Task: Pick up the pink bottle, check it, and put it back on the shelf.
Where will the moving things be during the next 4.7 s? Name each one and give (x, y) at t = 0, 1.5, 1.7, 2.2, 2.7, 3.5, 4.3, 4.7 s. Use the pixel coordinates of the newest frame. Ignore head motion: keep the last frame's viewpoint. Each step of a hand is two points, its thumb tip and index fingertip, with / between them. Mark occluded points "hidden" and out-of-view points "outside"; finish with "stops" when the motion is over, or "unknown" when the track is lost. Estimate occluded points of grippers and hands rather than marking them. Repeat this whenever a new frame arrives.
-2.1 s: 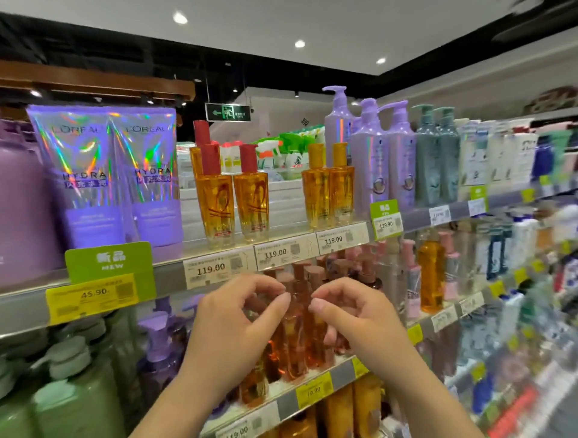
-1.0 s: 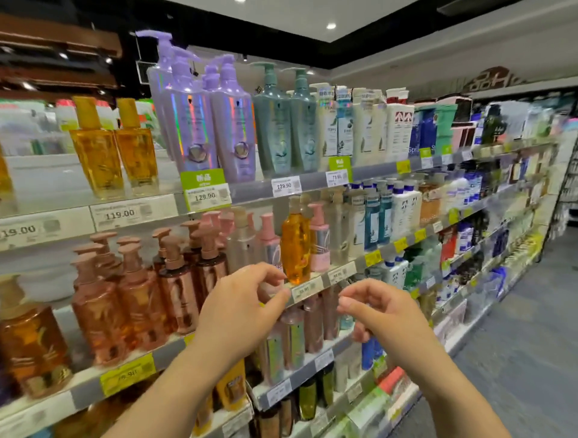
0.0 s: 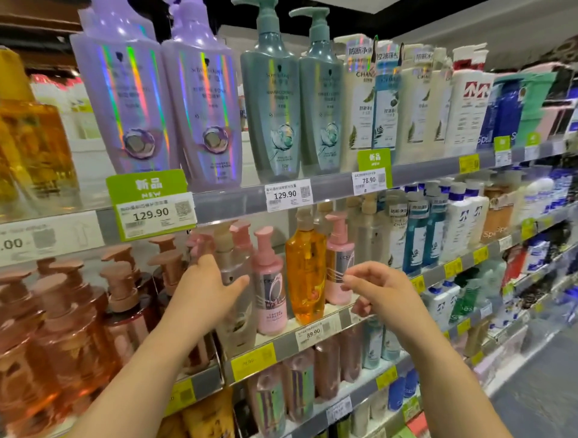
pink pump bottle: (339, 262) (402, 254) (427, 263) (433, 258) (420, 260) (327, 290) (241, 302) (236, 303)
clear beige pump bottle: (234, 294) (361, 253) (364, 257) (355, 257) (347, 257) (340, 248) stops
left hand: (249, 275)/(214, 276) (396, 247)/(362, 223) (391, 251)/(361, 225) (375, 243)/(345, 233) (353, 237)/(328, 229) (345, 291)/(298, 261) (239, 294)/(224, 279) (239, 291)/(226, 276)
right hand: (345, 279)/(344, 280) (405, 224)/(405, 206) (418, 229)/(416, 215) (422, 229)/(416, 214) (409, 232)/(400, 205) (312, 262)/(303, 231) (224, 267)/(227, 253) (229, 265)/(229, 255)

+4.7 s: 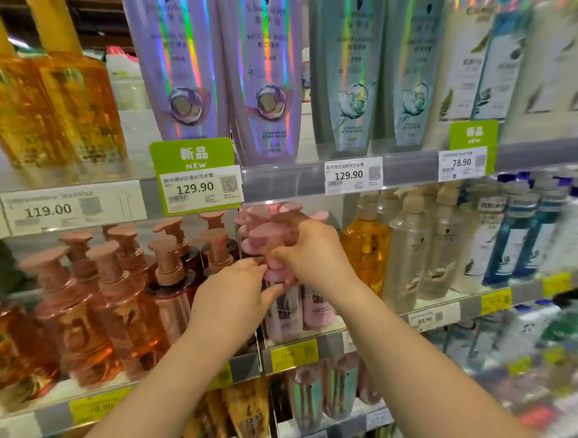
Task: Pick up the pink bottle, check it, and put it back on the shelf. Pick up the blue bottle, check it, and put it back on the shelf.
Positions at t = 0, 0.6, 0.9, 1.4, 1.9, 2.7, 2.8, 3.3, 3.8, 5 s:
pink pump bottle: (281, 294) (383, 257) stops
blue Chando pump bottle: (499, 72) (499, 72) (499, 72) (499, 72) (499, 72) (499, 72) (499, 72) (499, 72) (499, 72) (543, 57)
cream Chando pump bottle: (477, 242) (477, 242) (477, 242) (477, 242) (477, 242) (477, 242) (477, 242) (477, 242) (477, 242) (492, 236)
left hand: (285, 280)/(272, 261) (346, 269)/(321, 264) (448, 265)/(427, 247) (473, 219)/(446, 215) (490, 220)/(456, 214) (511, 218)/(486, 193) (551, 218)/(522, 178) (526, 204)/(497, 203) (526, 225)/(490, 179) (524, 219)/(502, 177)
right hand: (276, 250)/(276, 238) (411, 224)/(405, 225) (508, 211)/(508, 212) (538, 205)/(534, 206) (525, 208)/(527, 205) (548, 220)/(549, 220) (549, 213)/(550, 211) outside outside (540, 11)/outside

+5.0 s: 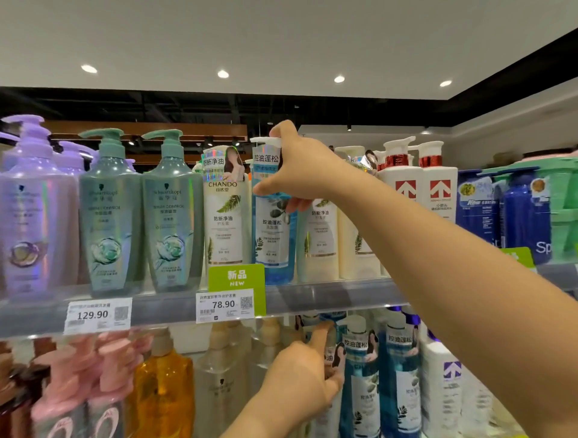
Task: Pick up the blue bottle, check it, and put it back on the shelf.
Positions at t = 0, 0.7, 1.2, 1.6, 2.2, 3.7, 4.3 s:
blue Chando pump bottle: (273, 217) (296, 196) (406, 265) (344, 387) (319, 363) (324, 389) (324, 389)
cream Chando pump bottle: (327, 384) (324, 404) (308, 404) (289, 352) (276, 183) (274, 216) (273, 220)
left hand: (343, 367)/(327, 312) (353, 391)/(336, 331) (345, 390)/(313, 314) (329, 336)/(291, 253) (302, 136)/(265, 77) (298, 171)/(283, 140) (366, 345)/(343, 312)
right hand: (256, 185)/(271, 140) (276, 186)/(306, 115) (413, 247)/(428, 177) (340, 395)/(332, 318) (313, 381)/(306, 307) (337, 230)/(339, 235) (376, 337)/(374, 338)

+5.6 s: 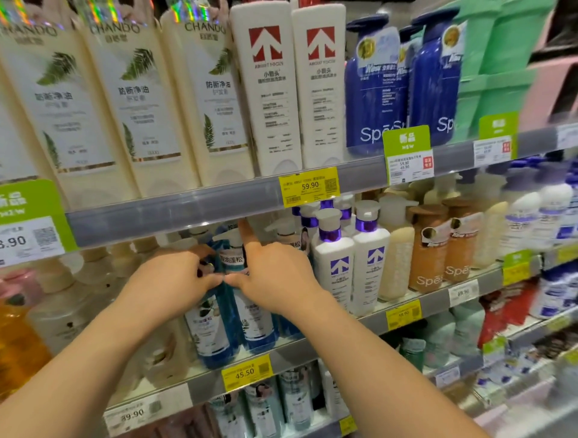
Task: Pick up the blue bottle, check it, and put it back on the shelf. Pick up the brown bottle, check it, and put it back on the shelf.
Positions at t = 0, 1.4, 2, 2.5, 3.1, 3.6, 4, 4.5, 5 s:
beige bottle with white cap: (396, 251) (396, 251) (396, 251) (412, 249) (429, 251) (527, 222) (493, 220) (483, 226) (477, 224)
brown Spes bottle: (461, 241) (461, 241) (461, 241) (459, 239) (475, 239) (523, 220) (549, 221) (539, 231) (526, 228)
left hand: (226, 270)/(212, 250) (454, 237)/(410, 201) (410, 225)/(379, 226) (437, 236)/(382, 210) (452, 247)/(412, 232) (556, 217)/(495, 195) (507, 211)/(463, 198) (492, 215)/(459, 218) (467, 213)/(458, 219)
right hand: (223, 271)/(248, 235) (493, 215)/(491, 217) (493, 200)/(493, 203) (461, 218)/(450, 198) (487, 243)/(477, 204) (541, 220)/(533, 176) (571, 217)/(550, 179) (560, 225)/(540, 186) (544, 223)/(525, 184)

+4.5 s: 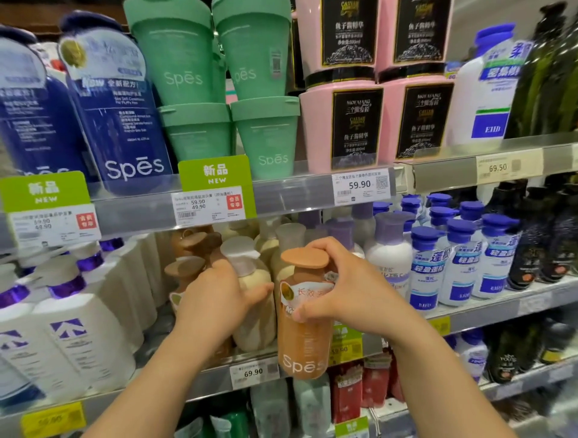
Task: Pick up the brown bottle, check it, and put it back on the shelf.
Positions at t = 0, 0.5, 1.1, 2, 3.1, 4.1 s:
beige bottle with white cap: (250, 296) (244, 293) (220, 308) stops
brown Spes bottle: (304, 314) (283, 309) (152, 317) (144, 329) (150, 329) (152, 339)
left hand: (273, 281)/(231, 281) (247, 274)/(235, 281) (94, 297)/(109, 282) (108, 301)/(114, 263) (148, 278)/(132, 281) (170, 262)/(158, 263)
right hand: (292, 318)/(301, 255) (265, 315)/(276, 251) (113, 338)/(133, 256) (132, 335)/(127, 275) (226, 274)/(253, 254) (218, 287)/(259, 267)

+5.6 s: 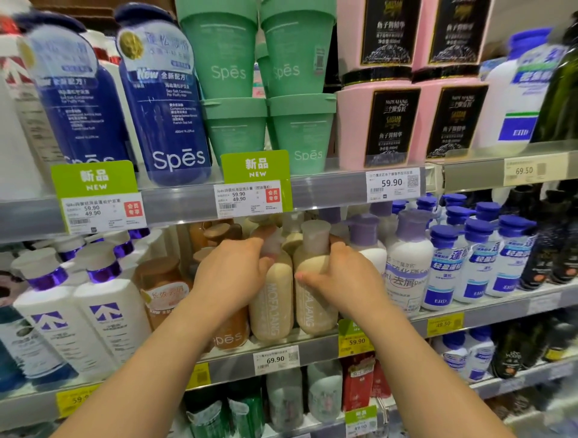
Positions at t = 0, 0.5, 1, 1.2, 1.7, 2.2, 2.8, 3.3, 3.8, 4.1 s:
left hand: (273, 251)/(259, 255) (273, 283)/(269, 238) (328, 302)/(321, 264) (362, 275)/(352, 236) (381, 256)/(367, 213) (385, 255)/(371, 211) (388, 267)/(374, 212) (301, 324)/(292, 294) (190, 308)/(197, 296) (97, 231)/(107, 217)
right hand: (295, 270)/(327, 252) (316, 268)/(324, 266) (373, 268)/(378, 265) (410, 242)/(437, 225) (409, 251)/(411, 228) (404, 259)/(412, 235) (407, 257)/(409, 236) (414, 205)/(424, 192) (381, 215)/(386, 221) (248, 224)/(251, 230)

